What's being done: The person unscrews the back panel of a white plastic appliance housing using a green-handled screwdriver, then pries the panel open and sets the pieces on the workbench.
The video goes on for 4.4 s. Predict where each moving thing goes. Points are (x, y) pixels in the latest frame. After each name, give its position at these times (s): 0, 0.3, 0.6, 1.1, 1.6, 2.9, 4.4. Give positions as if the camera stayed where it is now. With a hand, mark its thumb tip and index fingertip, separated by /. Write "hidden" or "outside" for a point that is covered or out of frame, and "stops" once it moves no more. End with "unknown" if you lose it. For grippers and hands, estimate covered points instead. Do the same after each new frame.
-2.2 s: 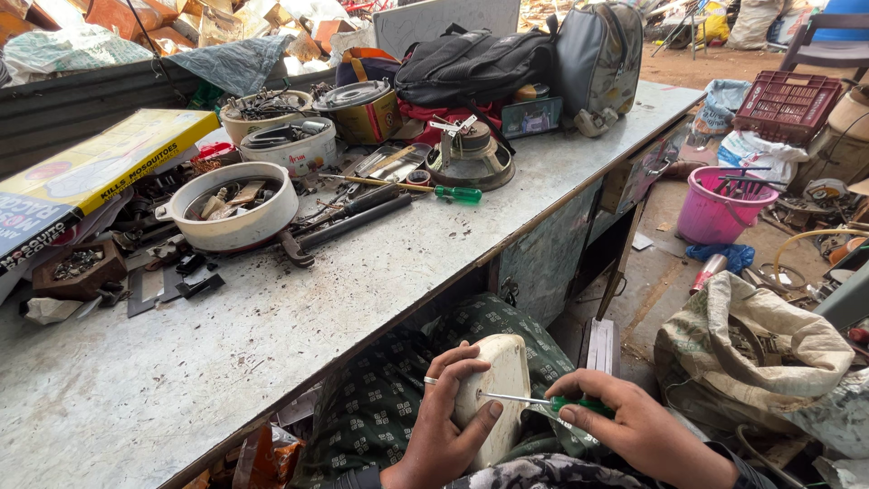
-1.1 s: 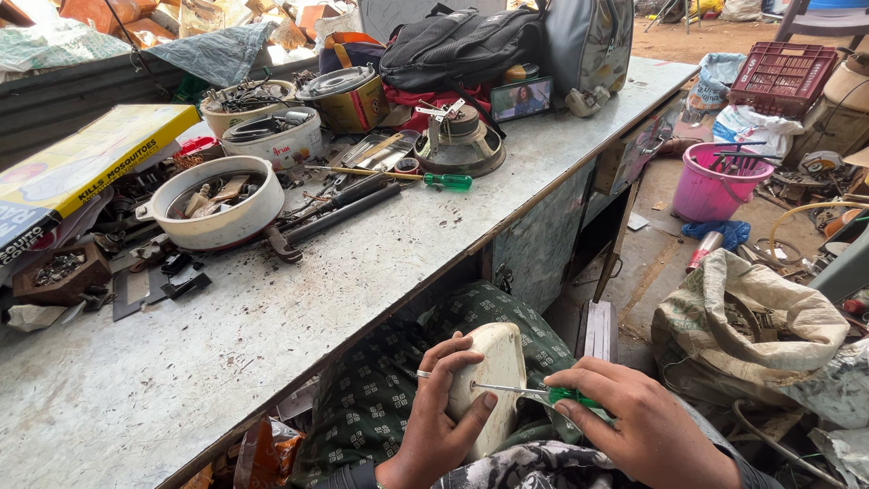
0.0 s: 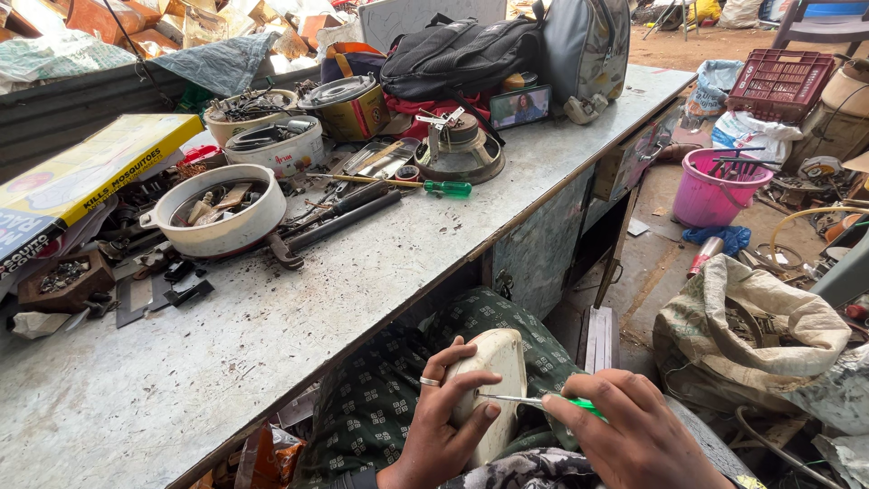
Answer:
white plastic appliance housing: (492, 393) (493, 392) (493, 392) (475, 390) (348, 226) (457, 357) (481, 400)
green-handled screwdriver: (549, 403) (553, 409) (547, 399) (589, 362) (619, 351) (628, 344) (574, 357)
left hand: (498, 407)/(496, 386) (495, 403)/(492, 399) (491, 396)/(487, 386) (471, 391)/(416, 322) (358, 251)/(360, 186) (435, 368)/(398, 271) (467, 386)/(468, 342)
right hand: (581, 436)/(555, 399) (573, 430)/(578, 378) (584, 422)/(586, 387) (628, 392)/(631, 356) (657, 377)/(660, 344) (662, 373)/(677, 342) (599, 359)/(583, 348)

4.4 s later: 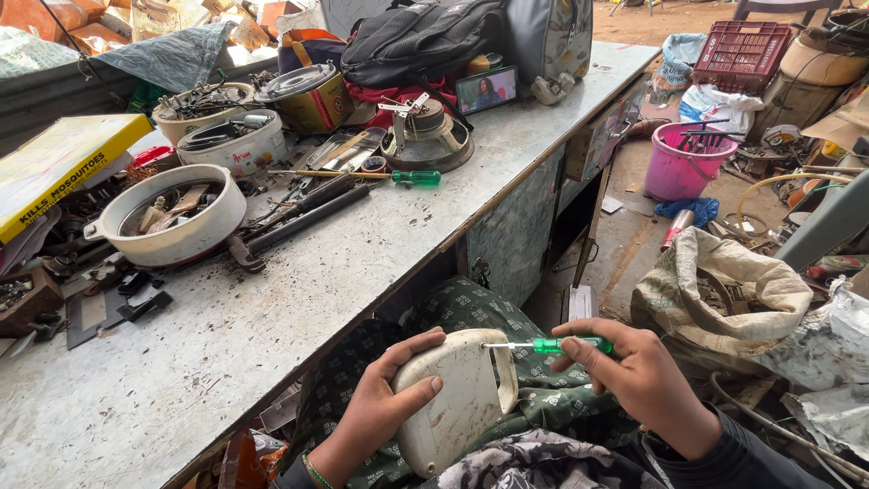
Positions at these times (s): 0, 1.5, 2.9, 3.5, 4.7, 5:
white plastic appliance housing: (455, 397) (435, 407) (447, 407) (452, 405) stops
green-handled screwdriver: (546, 346) (534, 396) (521, 399) (530, 380) (541, 362) (542, 364)
left hand: (439, 385)/(440, 338) (423, 379)/(426, 337) (440, 381)/(443, 340) (466, 377)/(457, 335) (474, 363)/(470, 334) (478, 366)/(484, 339)
right hand: (570, 347)/(555, 336) (559, 427)/(558, 386) (533, 428)/(537, 391) (530, 403)/(542, 374) (556, 384)/(554, 343) (562, 389)/(552, 362)

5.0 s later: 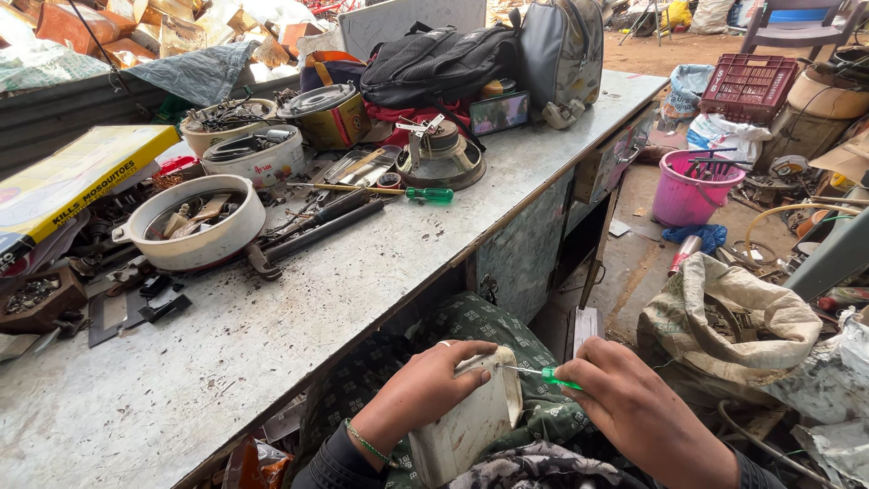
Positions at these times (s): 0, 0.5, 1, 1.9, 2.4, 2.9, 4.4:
green-handled screwdriver: (551, 376) (559, 380) (561, 384) (560, 380) (557, 380) (552, 380) (591, 360)
left hand: (488, 377)/(494, 351) (488, 380)/(504, 367) (487, 379)/(507, 367) (484, 382)/(511, 366) (491, 382)/(514, 353) (519, 368)/(531, 353) (492, 360)/(492, 355)
right hand: (570, 401)/(560, 374) (571, 394)/(577, 371) (567, 398)/(590, 385) (573, 396)/(565, 370) (571, 402)/(554, 370) (562, 395)/(547, 371) (592, 371)/(579, 350)

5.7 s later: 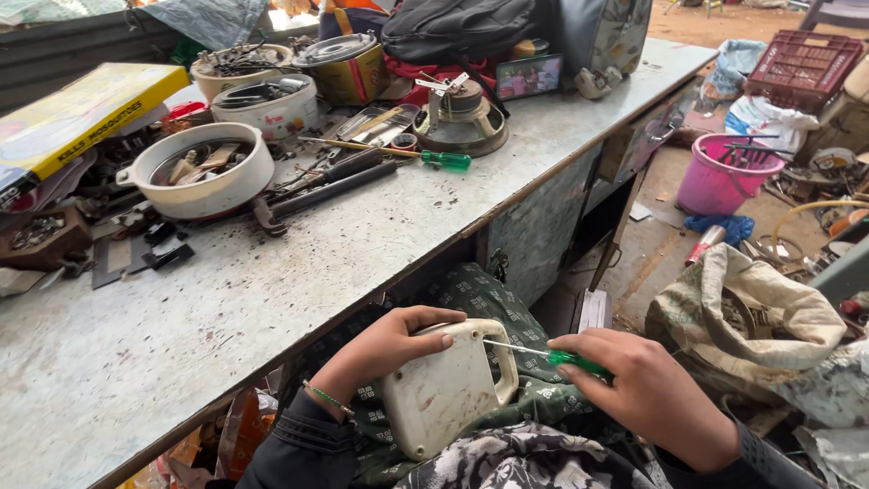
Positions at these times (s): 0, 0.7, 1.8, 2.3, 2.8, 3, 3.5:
green-handled screwdriver: (553, 356) (549, 362) (555, 373) (554, 377) (559, 369) (542, 364) (542, 356)
left hand: (452, 342)/(462, 318) (461, 350)/(473, 324) (471, 354)/(482, 326) (478, 362)/(488, 331) (476, 361)/(486, 330) (472, 353)/(482, 324) (463, 345)/(474, 321)
right hand: (565, 373)/(552, 341) (557, 377)/(550, 352) (560, 389)/(558, 363) (564, 401)/(551, 365) (556, 386)/(564, 349) (543, 389)/(542, 356) (547, 380)/(548, 350)

